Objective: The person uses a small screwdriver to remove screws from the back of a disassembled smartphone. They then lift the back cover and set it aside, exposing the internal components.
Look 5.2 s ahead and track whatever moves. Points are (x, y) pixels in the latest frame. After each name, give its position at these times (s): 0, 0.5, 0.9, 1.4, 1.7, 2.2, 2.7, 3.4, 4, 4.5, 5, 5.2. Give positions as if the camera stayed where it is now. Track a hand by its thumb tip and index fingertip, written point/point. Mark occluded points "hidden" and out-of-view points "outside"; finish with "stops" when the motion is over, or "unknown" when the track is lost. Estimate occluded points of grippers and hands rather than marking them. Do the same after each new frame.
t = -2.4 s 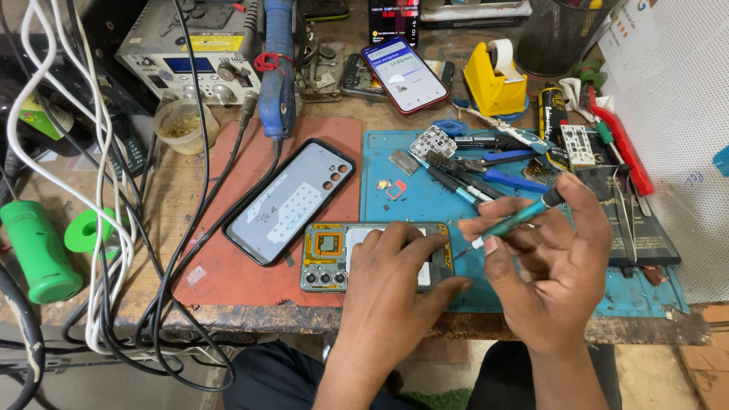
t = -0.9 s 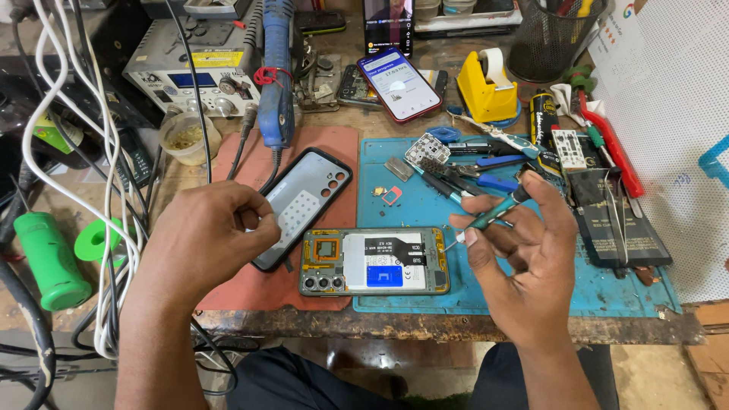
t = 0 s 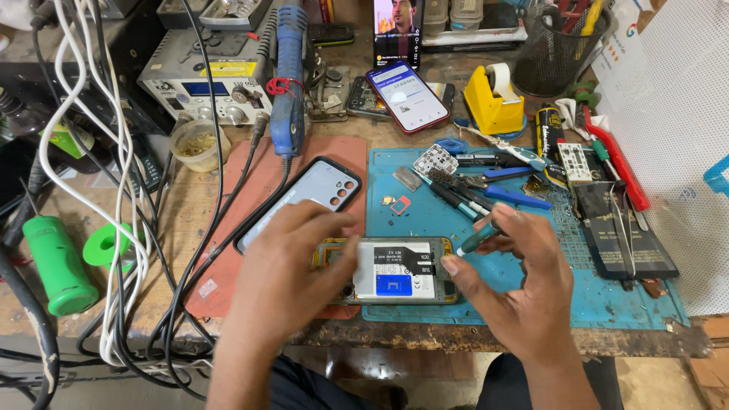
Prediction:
teal precision screwdriver: (476, 238) (477, 227) (474, 233) (479, 230) (483, 232) (482, 232) (477, 232) (483, 231) (514, 222) (550, 223) (547, 224) (537, 222)
opened smartphone with exposed battery: (384, 270) (370, 268) (370, 269) (370, 268) (370, 268) (369, 268) (367, 268) (368, 268) (376, 268) (384, 270) stops
left hand: (355, 245)/(353, 222) (455, 264)/(458, 246) (445, 263)/(447, 248) (454, 263)/(451, 249) (459, 268)/(453, 248) (457, 263)/(456, 249) (454, 261)/(455, 250) (461, 266)/(455, 246) (454, 275)/(444, 245) (456, 278)/(458, 280) (385, 221)/(369, 223) (311, 212)/(300, 208)
right hand: (457, 257)/(501, 207) (464, 246)/(494, 196) (449, 255)/(498, 199) (468, 255)/(503, 198) (474, 249)/(512, 199) (467, 252)/(511, 194) (455, 258)/(510, 199) (468, 249)/(518, 193) (491, 241)/(563, 197) (523, 238)/(618, 203) (522, 237)/(614, 201) (513, 236)/(601, 198)

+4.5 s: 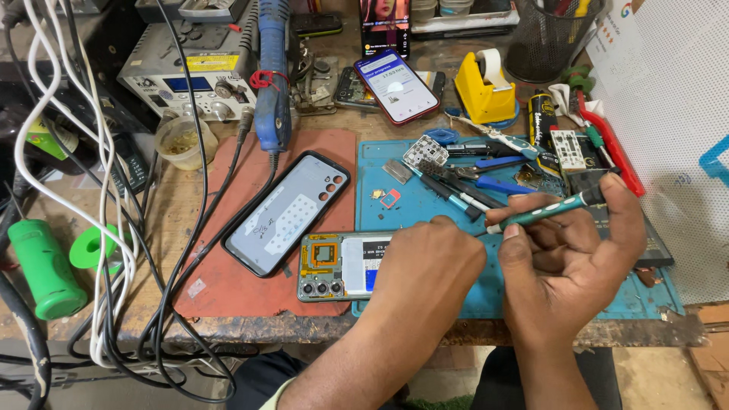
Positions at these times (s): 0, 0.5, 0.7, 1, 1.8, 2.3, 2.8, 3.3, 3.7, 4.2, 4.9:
teal precision screwdriver: (540, 213) (536, 214) (526, 213) (520, 213) (519, 216) (515, 216) (443, 251) (436, 261) (438, 279) (431, 299) (422, 296)
left hand: (446, 272)/(448, 273) (372, 215)/(356, 218) (296, 208)/(285, 204) (253, 216)/(248, 214) (339, 307)/(316, 210) (371, 311)/(328, 231) (361, 312)/(336, 258) (361, 312)/(340, 270) (360, 315)/(341, 276) stops
right hand: (512, 230)/(609, 191) (512, 229)/(604, 189) (502, 227)/(591, 186) (495, 230)/(583, 186) (495, 228)/(584, 186) (493, 231)/(581, 187) (425, 272)/(481, 213) (417, 278)/(472, 224) (424, 293)/(466, 257) (432, 315)/(435, 286) (424, 307)/(421, 284)

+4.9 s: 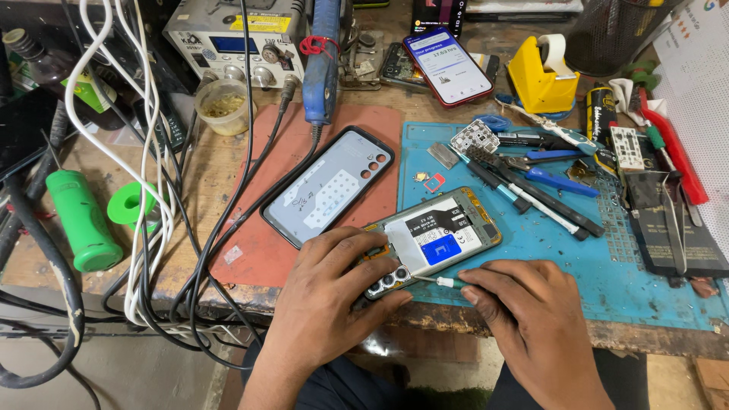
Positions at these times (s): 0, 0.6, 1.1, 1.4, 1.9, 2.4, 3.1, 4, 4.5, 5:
teal precision screwdriver: (467, 286) (467, 288) (474, 280) (495, 277) (537, 274) (469, 231) (456, 249) (420, 259) (435, 251) (426, 256)
black triple camera lens cover: (387, 280) (383, 281) (321, 204) (323, 165) (328, 171) stops
left hand: (403, 299)/(391, 262) (395, 292)/(388, 267) (333, 213)/(327, 200) (339, 166)/(331, 155) (349, 242)/(324, 208) (390, 307)/(352, 236) (388, 305)/(351, 229) (383, 302)/(357, 230) (400, 289)/(396, 256) (401, 287)/(399, 270)
right hand: (469, 298)/(467, 274) (466, 295)/(468, 275) (476, 285)/(478, 268) (512, 277)/(505, 269) (528, 279)/(546, 264) (466, 224)/(532, 160) (454, 267)/(497, 222) (422, 279)/(430, 237) (431, 272)/(457, 220) (404, 283)/(448, 232)

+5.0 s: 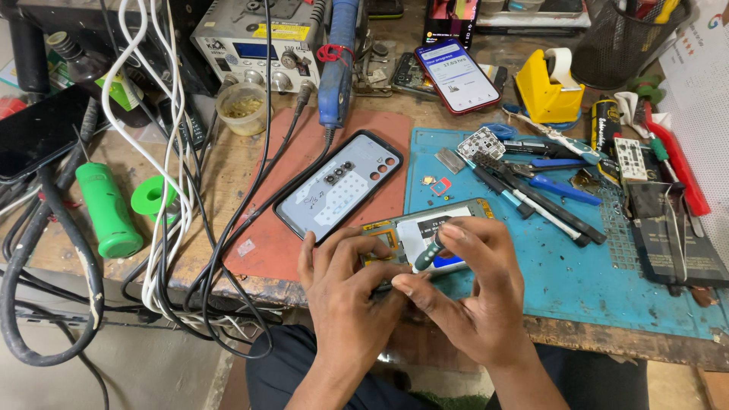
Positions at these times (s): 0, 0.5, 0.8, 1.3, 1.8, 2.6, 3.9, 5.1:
teal precision screwdriver: (429, 253) (427, 254) (442, 243) (444, 240) (432, 235) (448, 239) (573, 234) (494, 216)
left hand: (405, 284)/(403, 268) (422, 278)/(412, 266) (418, 287)/(416, 264) (421, 286)/(417, 260) (419, 285)/(400, 273) (412, 290)/(404, 269) (412, 278)/(412, 269) (403, 287)/(390, 268)
right hand: (408, 279)/(451, 229) (417, 299)/(449, 234) (434, 270)/(468, 214) (433, 270)/(470, 211) (415, 261)/(450, 202) (438, 264)/(491, 204) (543, 247)/(674, 242) (469, 240)/(539, 190)

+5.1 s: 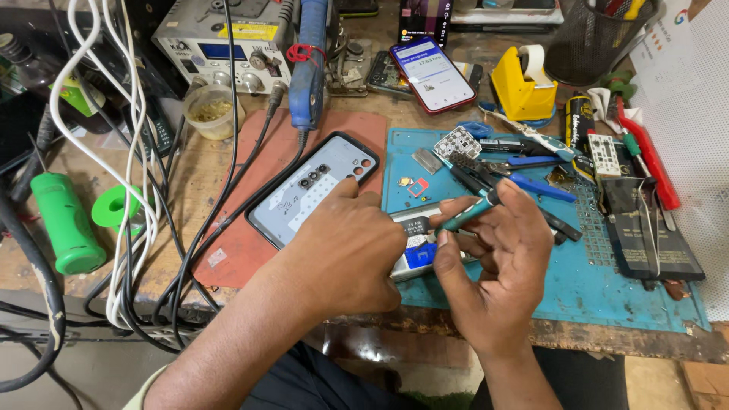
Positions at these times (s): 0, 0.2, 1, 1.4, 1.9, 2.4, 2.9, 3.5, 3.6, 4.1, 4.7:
teal precision screwdriver: (465, 216) (455, 213) (462, 212) (436, 205) (411, 203) (377, 213) (381, 210) (382, 210) (386, 206) (385, 212) (388, 216)
left hand: (378, 292)/(364, 272) (383, 283)/(367, 263) (290, 208)/(285, 200) (321, 217)/(299, 206) (366, 299)/(326, 219) (363, 298)/(333, 223) (364, 297)/(336, 221) (365, 295)/(335, 228) (368, 294)/(339, 227) (372, 255)/(367, 227) (376, 255)/(378, 237)
right hand: (441, 242)/(508, 190) (431, 241)/(488, 183) (437, 239)/(500, 182) (419, 232)/(482, 177) (396, 232)/(444, 174) (369, 236)/(392, 180) (363, 229)/(388, 181) (377, 232)/(395, 179) (369, 232)/(397, 177) (376, 229)/(397, 184) (380, 235)/(403, 191)

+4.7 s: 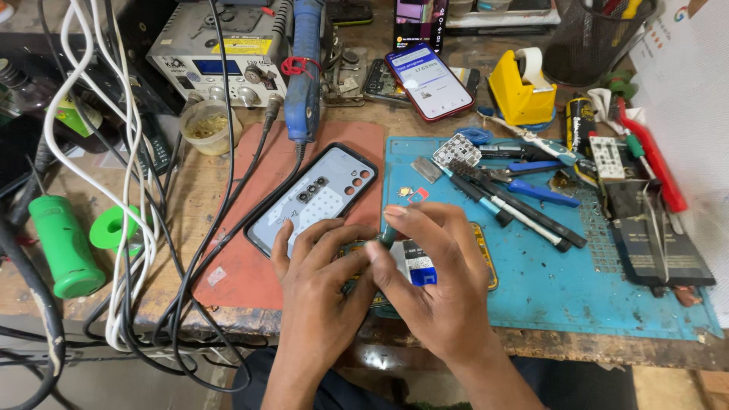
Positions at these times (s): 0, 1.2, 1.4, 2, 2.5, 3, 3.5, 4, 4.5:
teal precision screwdriver: (388, 236) (393, 235) (398, 227) (396, 235) (420, 215) (491, 210) (549, 224) stops
left hand: (379, 271)/(380, 253) (385, 264)/(381, 248) (383, 265)/(379, 245) (377, 268)/(383, 254) (352, 257)/(354, 233) (379, 265)/(367, 276) (395, 261)/(381, 273) (379, 257)/(375, 256) (385, 257)/(385, 257)
right hand: (381, 254)/(402, 210) (380, 262)/(413, 210) (382, 245)/(418, 197) (375, 258)/(416, 197) (408, 240)/(462, 182) (464, 233)/(567, 204) (518, 242)/(643, 239) (520, 244)/(647, 237) (522, 247)/(641, 241)

